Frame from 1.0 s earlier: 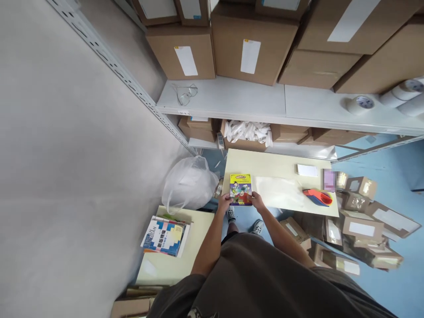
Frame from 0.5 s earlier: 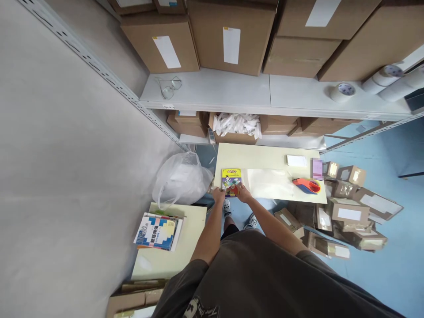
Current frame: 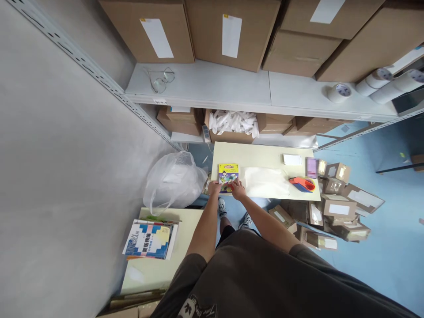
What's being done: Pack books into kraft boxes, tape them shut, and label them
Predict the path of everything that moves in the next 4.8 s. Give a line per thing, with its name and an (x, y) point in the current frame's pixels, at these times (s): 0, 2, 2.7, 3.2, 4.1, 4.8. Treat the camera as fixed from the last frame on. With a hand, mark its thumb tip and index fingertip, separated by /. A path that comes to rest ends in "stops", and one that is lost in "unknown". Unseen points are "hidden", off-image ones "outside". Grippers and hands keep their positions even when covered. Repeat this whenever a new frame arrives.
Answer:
yellow cartoon book: (228, 178) (244, 180) (244, 172) (251, 174) (222, 155) (228, 159)
white translucent wrapping sheet: (266, 182) (261, 182) (251, 177) (251, 177) (222, 157) (228, 162)
left hand: (222, 185)/(220, 184) (238, 184)/(237, 183) (250, 179)/(247, 173) (246, 180)/(243, 175) (216, 161)/(214, 154) (215, 205)/(209, 195)

